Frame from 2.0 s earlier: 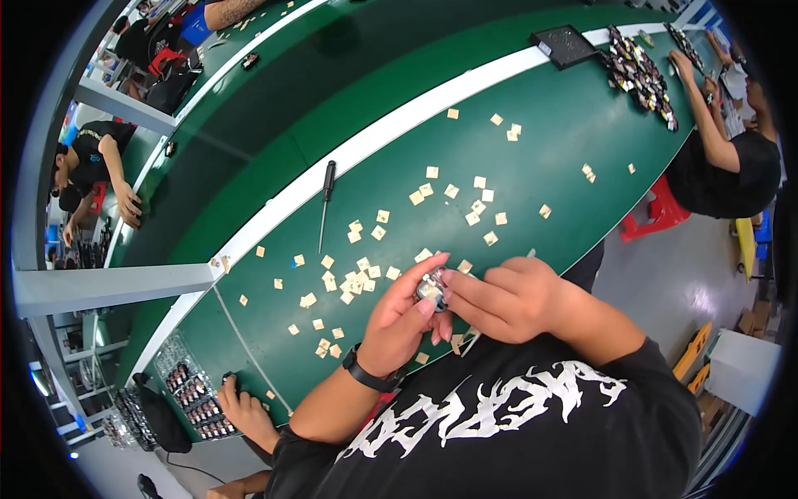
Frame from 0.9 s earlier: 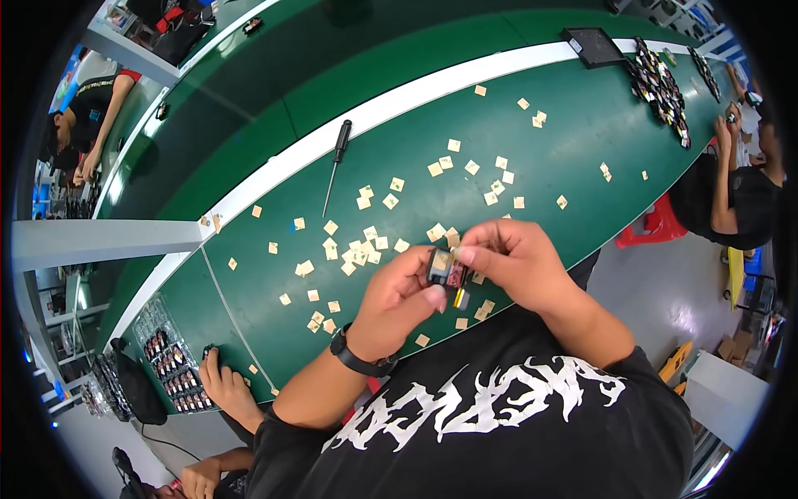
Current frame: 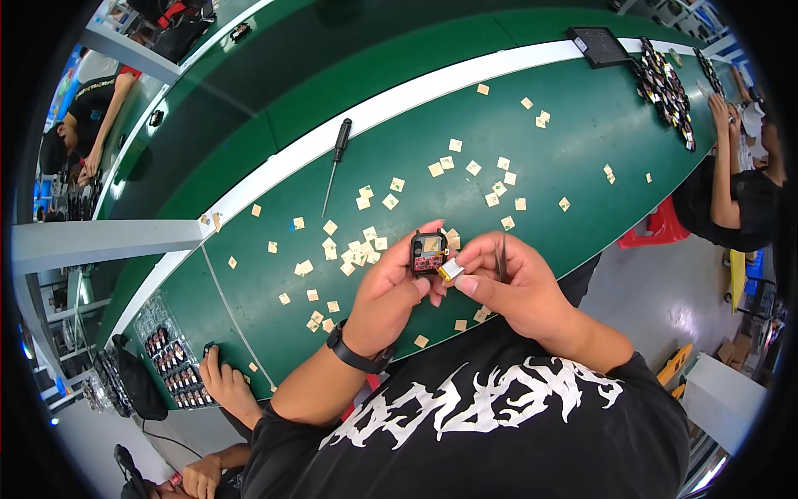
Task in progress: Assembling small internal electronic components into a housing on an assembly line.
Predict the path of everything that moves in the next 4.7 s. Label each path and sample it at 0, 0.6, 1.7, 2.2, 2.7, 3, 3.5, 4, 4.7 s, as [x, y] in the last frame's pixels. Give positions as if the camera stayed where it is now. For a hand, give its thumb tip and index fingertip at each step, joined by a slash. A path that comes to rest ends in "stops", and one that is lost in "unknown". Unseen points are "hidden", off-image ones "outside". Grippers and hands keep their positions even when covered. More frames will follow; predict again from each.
black watch housing with battery: [429, 253] [428, 259] [437, 253] [430, 238] [446, 245] [445, 251] [446, 252] [447, 250] [451, 246]
metal tweezers: [501, 259] [461, 263] [470, 279] [456, 287] [496, 231] [497, 264] [501, 256] [500, 255] [500, 231]
left hand: [428, 268]/[436, 225] [438, 267]/[431, 222] [429, 265]/[448, 232] [420, 252]/[438, 214] [441, 257]/[456, 229] [438, 263]/[453, 237] [440, 273]/[460, 236] [439, 265]/[457, 237] [445, 268]/[461, 234]
right hand: [464, 277]/[457, 260] [474, 276]/[471, 258] [449, 302]/[451, 266] [453, 281]/[443, 261] [466, 254]/[462, 242] [475, 267]/[456, 248] [471, 260]/[469, 245] [469, 257]/[465, 245] [463, 250]/[460, 241]

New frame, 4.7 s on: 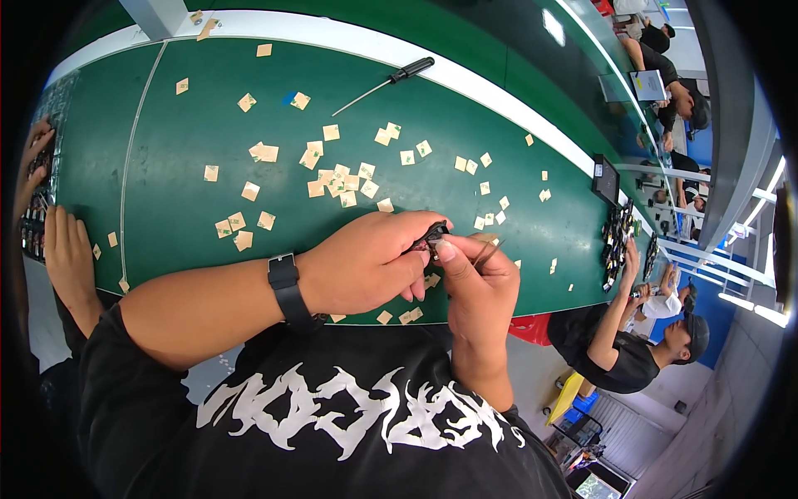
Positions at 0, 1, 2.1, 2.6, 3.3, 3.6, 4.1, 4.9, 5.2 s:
black watch housing with battery: [431, 238] [430, 246] [430, 261] [436, 244] [96, 177] [111, 166] [110, 178] stops
black watch housing with battery: hidden hidden hidden hidden hidden hidden [540, 254] [406, 249] [368, 240]
black watch housing with battery: hidden hidden hidden hidden hidden hidden hidden [482, 259] [456, 260]
metal tweezers: [485, 254] [475, 262] [441, 319] [558, 260] [604, 222] [602, 230] [524, 299] [477, 325] [449, 310]
left hand: [421, 255]/[447, 234] [411, 255]/[442, 229] [433, 260]/[456, 257] [405, 219]/[422, 230] [83, 171]/[88, 164] [96, 168]/[82, 163] [468, 249]/[476, 237] [406, 252]/[422, 210] [369, 243]/[389, 197]
right hand: [440, 249]/[438, 239] [440, 253]/[440, 249] [413, 294]/[439, 256] [555, 255]/[562, 251] [600, 225]/[611, 226] [601, 233]/[609, 233] [529, 269]/[548, 259] [478, 289]/[490, 280] [461, 289]/[462, 276]

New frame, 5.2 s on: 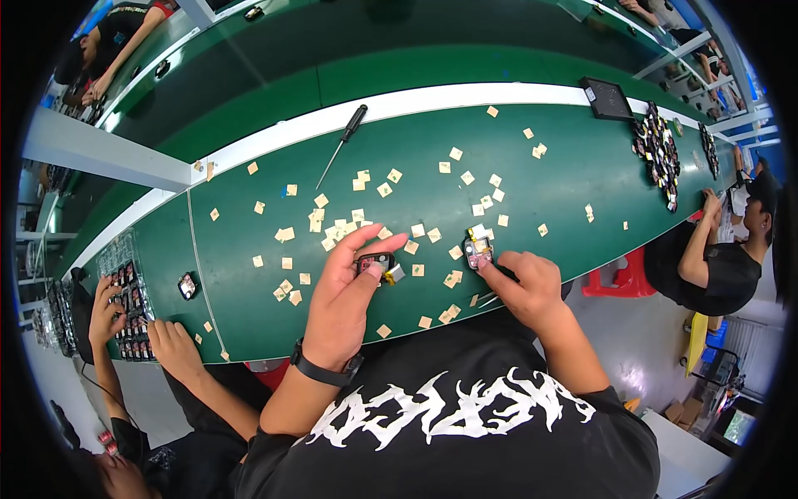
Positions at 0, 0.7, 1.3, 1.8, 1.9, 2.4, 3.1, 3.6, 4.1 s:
black watch housing with battery: [375, 266] [394, 268] stops
metal tweezers: [489, 298] [454, 288] [424, 270] [431, 265] [438, 260] [427, 262] [435, 278] [441, 265] [440, 245]
left hand: [375, 268]/[380, 227] [395, 278]/[400, 252] [394, 278]/[403, 255] [387, 276]/[396, 256] [389, 275]/[395, 256] [391, 271]/[390, 254] [390, 275]/[388, 262] stops
right hand: [496, 275]/[486, 264] [441, 295]/[471, 289] [436, 277]/[435, 268] [432, 281]/[434, 276] [426, 276]/[433, 270] [408, 281]/[417, 275] [410, 281]/[412, 273] [406, 272]/[410, 273] [402, 268]/[414, 255]

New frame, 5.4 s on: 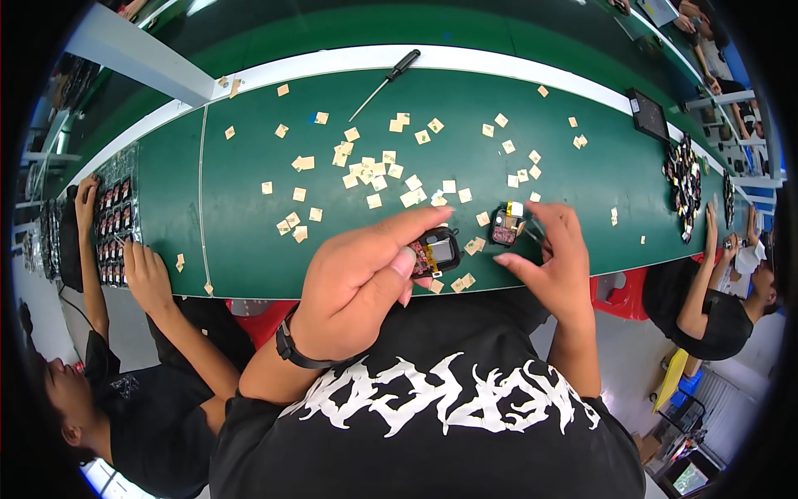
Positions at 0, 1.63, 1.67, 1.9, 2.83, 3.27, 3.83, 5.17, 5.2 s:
black watch housing with battery: [505, 227] [428, 239] stops
metal tweezers: [534, 233] [498, 253] [495, 255] [481, 270] [473, 258] [459, 250] [460, 250] [450, 237] [449, 239]
left hand: [399, 253]/[435, 215] [434, 253]/[445, 212] [434, 252]/[444, 212] [429, 248]/[438, 212] [422, 240]/[440, 209] [418, 244]/[439, 211] [411, 239]/[439, 210] [421, 242]/[434, 226] [421, 242]/[433, 228]
right hand: [504, 257]/[530, 208] [465, 260]/[479, 251] [468, 257]/[483, 255] [455, 278]/[494, 290] [462, 260]/[470, 255] [471, 263]/[474, 254] [460, 260]/[466, 248] [449, 248]/[451, 228] [446, 248]/[449, 230]

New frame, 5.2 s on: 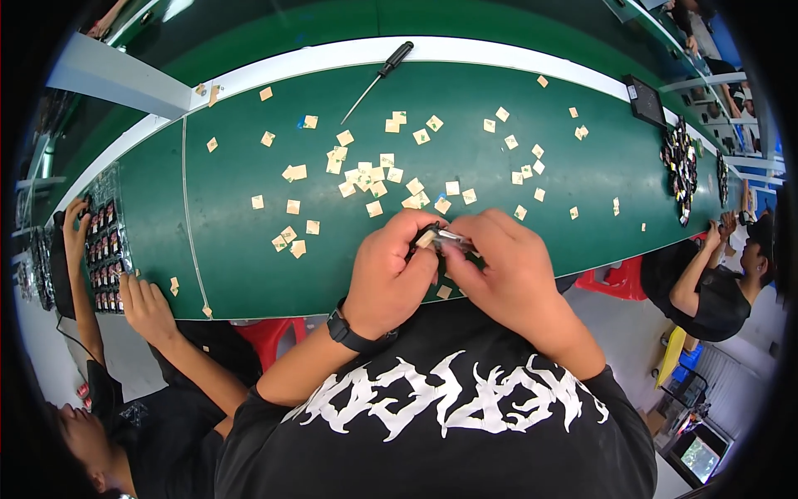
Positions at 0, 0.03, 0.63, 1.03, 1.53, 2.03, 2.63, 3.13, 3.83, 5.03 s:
black watch housing with battery: [433, 238] [431, 239] [429, 240] [434, 240] [423, 241] [417, 237] [413, 238] [413, 231] [430, 234] [384, 248]
metal tweezers: [459, 242] [457, 244] [477, 256] [482, 254] [483, 250] [477, 273] [458, 297] [463, 294] [509, 263] [641, 203]
left hand: [428, 247]/[441, 230] [428, 247]/[439, 231] [431, 244]/[442, 232] [433, 257]/[445, 235] [429, 258]/[443, 237] [421, 254]/[436, 230] [424, 239]/[432, 233] [424, 239]/[430, 214] [427, 248]/[432, 206] [367, 252]/[361, 212]
right hand: [458, 252]/[460, 233] [455, 252]/[458, 235] [455, 252]/[456, 245] [458, 258]/[452, 245] [450, 251]/[447, 237] [453, 257]/[447, 235] [448, 280]/[439, 264] [445, 284]/[443, 262] [490, 257]/[492, 246] [640, 195]/[640, 197]

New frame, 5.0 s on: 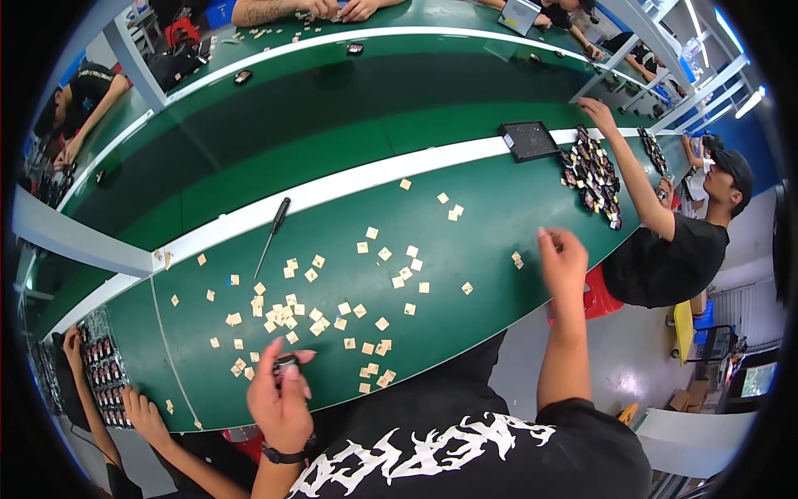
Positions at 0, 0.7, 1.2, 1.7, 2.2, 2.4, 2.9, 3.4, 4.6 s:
black watch housing with battery: [287, 366] [152, 373] [148, 371] [148, 371] hidden hidden hidden hidden hidden
black watch housing with battery: hidden hidden [454, 258] [348, 332] [349, 339] [351, 340] [357, 341] stops
metal tweezers: [549, 238] hidden hidden [414, 350] [376, 343] [374, 342] [373, 347] [371, 351] [392, 335]
left hand: [290, 369]/[280, 341] [149, 370]/[150, 372] [271, 344]/[265, 318] [338, 339]/[338, 316] [355, 345]/[343, 324] [359, 345]/[350, 324] [347, 348]/[354, 327] [344, 348]/[358, 330] [355, 344]/[358, 323]
right hand: [543, 233]/[547, 232] [564, 150]/[569, 147] [467, 277]/[455, 262] [391, 355]/[382, 330] [394, 351]/[390, 341] [392, 349]/[388, 340] [393, 353]/[387, 344] [386, 356]/[383, 349] [378, 346]/[382, 339]

